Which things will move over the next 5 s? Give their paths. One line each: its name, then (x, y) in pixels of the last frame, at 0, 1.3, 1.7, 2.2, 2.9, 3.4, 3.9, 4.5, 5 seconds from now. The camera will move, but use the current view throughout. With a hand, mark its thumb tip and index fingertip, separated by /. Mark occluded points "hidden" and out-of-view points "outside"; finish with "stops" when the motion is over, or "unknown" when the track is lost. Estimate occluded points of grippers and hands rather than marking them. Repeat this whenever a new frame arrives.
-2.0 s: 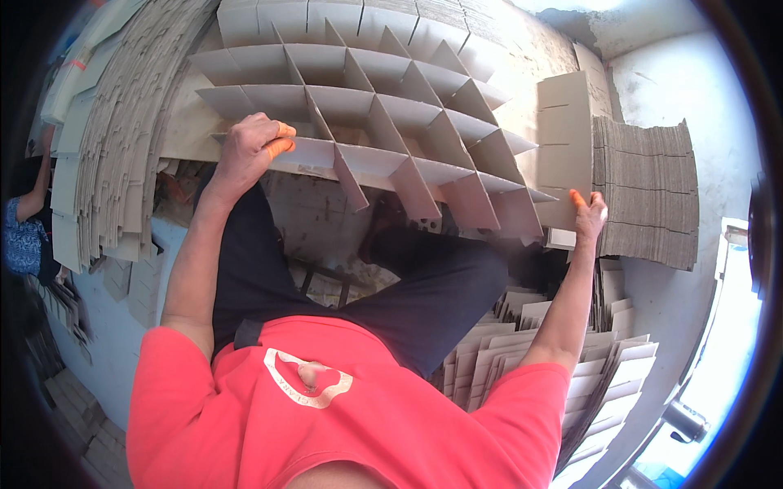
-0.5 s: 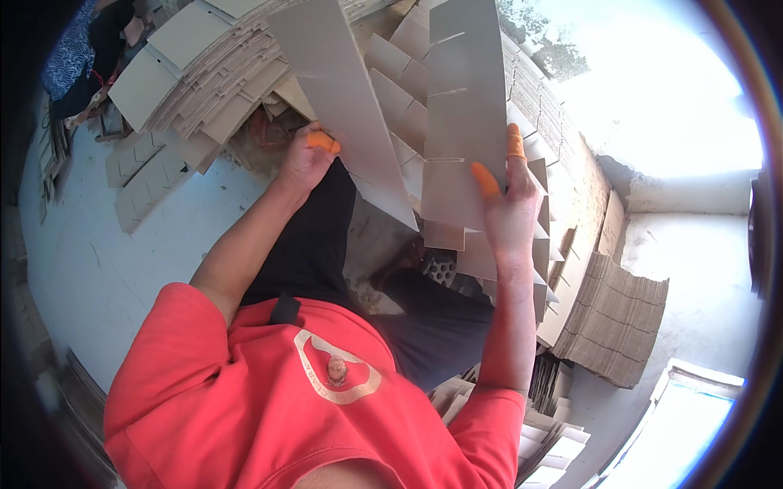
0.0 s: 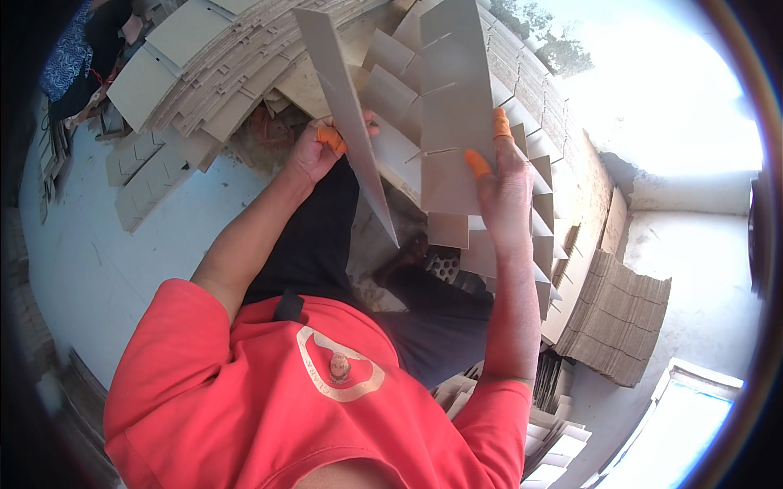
assembled cardboard divider grid: (418, 137) (418, 137) (418, 137) (418, 137) (496, 166) (491, 179) (616, 91) outside outside
short slotted cardboard strip: (456, 108) (423, 97) (422, 103) (416, 120) hidden hidden hidden hidden hidden
short slotted cardboard strip: (346, 116) (357, 117) (358, 115) (362, 111) (617, 269) (604, 306) (645, 345) (627, 256) (630, 236)
left hand: (336, 117)/(355, 123) (333, 125)/(358, 128) (332, 123)/(359, 127) (337, 133)/(351, 132) (431, 173)/(494, 124) (466, 158)/(502, 140) (589, 80)/(586, 85) outside outside
right hand: (477, 153)/(501, 108) (434, 159)/(452, 120) (429, 175)/(456, 127) (414, 173)/(429, 142) (591, 281)/(591, 282) (592, 322)/(591, 320) (629, 375)/(633, 361) (616, 285)/(618, 279) (626, 257)/(626, 255)

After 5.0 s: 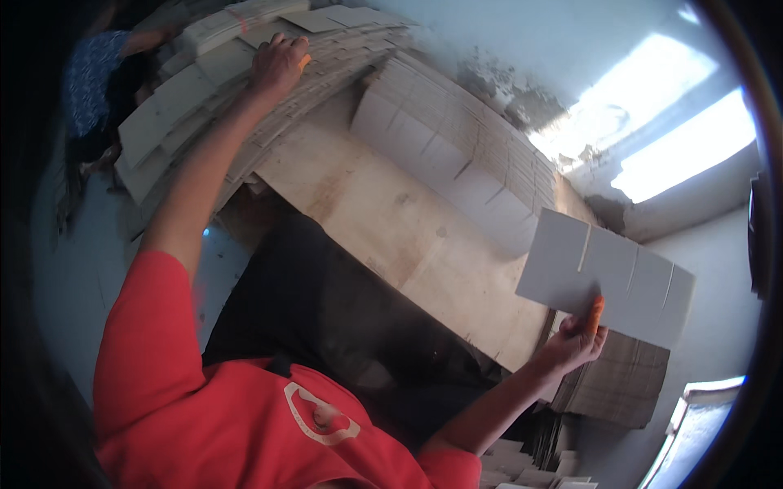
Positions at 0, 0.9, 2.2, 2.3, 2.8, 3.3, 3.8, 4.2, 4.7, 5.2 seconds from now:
short slotted cardboard strip: (606, 279) (578, 260) (552, 256) (553, 250) (537, 233) (536, 237) (556, 239) (555, 235) (545, 240) (549, 249)
long slotted cardboard strip: hidden (456, 175) (436, 225) (435, 224) (432, 232) (431, 241) (465, 269) (462, 268) (454, 271) (453, 271)
long slotted cardboard strip: hidden hidden hidden hidden hidden hidden (459, 169) (456, 175) (467, 196) (477, 239)
left hand: (309, 56)/(306, 42) (502, 198)/(505, 197) (497, 277)/(502, 279) (498, 271)/(503, 272) (497, 258)/(501, 260) (498, 275)/(497, 272) (504, 201)/(509, 186) (505, 201)/(510, 198) (522, 226)/(521, 223) (517, 210)/(521, 181)
right hand: (603, 302)/(604, 300) (551, 290)/(566, 289) (540, 284)/(567, 269) (542, 285)/(571, 274) (535, 298)/(548, 277) (518, 288)/(534, 277) (527, 293)/(542, 285) (527, 294)/(544, 281) (517, 293)/(534, 277) (513, 308)/(545, 283)

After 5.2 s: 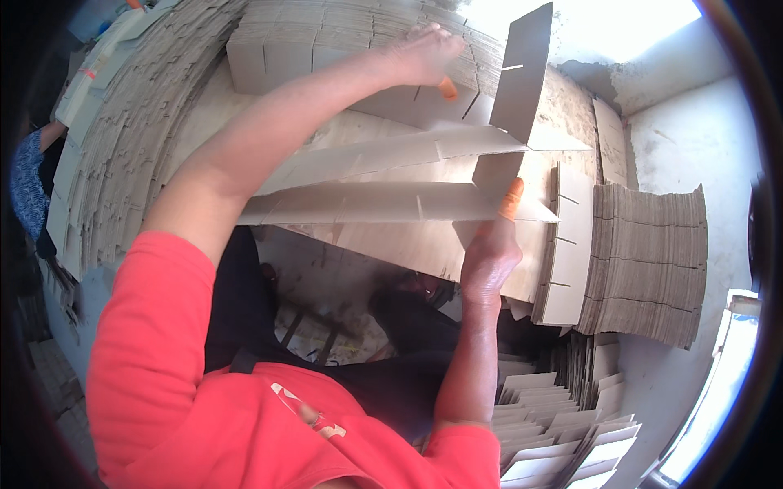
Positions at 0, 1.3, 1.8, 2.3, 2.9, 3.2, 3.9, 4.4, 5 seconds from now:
short slotted cardboard strip: (511, 134) (502, 168) (461, 205) (473, 213) stops
long slotted cardboard strip: (385, 202) (365, 242) (347, 242) (351, 235) (363, 239) (363, 239) (363, 239) (336, 246) (324, 252)
long slotted cardboard strip: (398, 152) (369, 177) (352, 205) (361, 194) (368, 185) (370, 186) (365, 197) (315, 188) (315, 188)
long slotted cardboard strip: (367, 76) (365, 82) (345, 123) (357, 133) (349, 125) stops
short slotted cardboard strip: hidden (571, 251) (571, 251) (571, 251) (565, 239) (562, 239) (639, 233) (472, 203) (458, 193)
left hand: (451, 96)/(444, 58) (443, 94)/(444, 85) (414, 132)/(415, 123) (380, 179)/(373, 147) (329, 174)/(327, 164) (330, 180)/(329, 170) (333, 208)/(334, 170) (345, 241)/(336, 230) (347, 241)/(335, 232)
right hand: (488, 225)/(519, 183) (490, 275)/(516, 225) (474, 285)/(486, 239) (500, 278)/(514, 241) (552, 282)/(581, 283) (550, 284)/(574, 282) (617, 270)/(622, 277) (507, 266)/(535, 207) (496, 255)/(516, 195)

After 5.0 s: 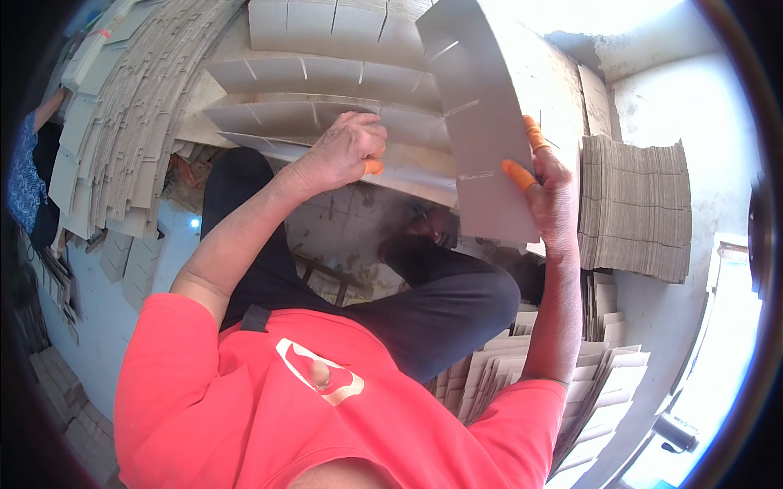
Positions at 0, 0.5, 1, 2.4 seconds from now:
long slotted cardboard strip: (343, 119) (343, 119) (343, 119) (375, 122)
long slotted cardboard strip: (340, 77) (339, 71) (346, 70) (372, 72)
short slotted cardboard strip: (481, 116) (459, 116) (444, 130) (445, 143)
short slotted cardboard strip: (561, 184) (561, 184) (561, 184) (583, 168)
left hand: (376, 169)/(365, 161) (400, 88)/(387, 77) (388, 69)/(381, 65) (358, 152)/(358, 119)
right hand: (512, 172)/(525, 123) (486, 172)/(495, 124) (473, 175)/(464, 149) (590, 204)/(590, 203)

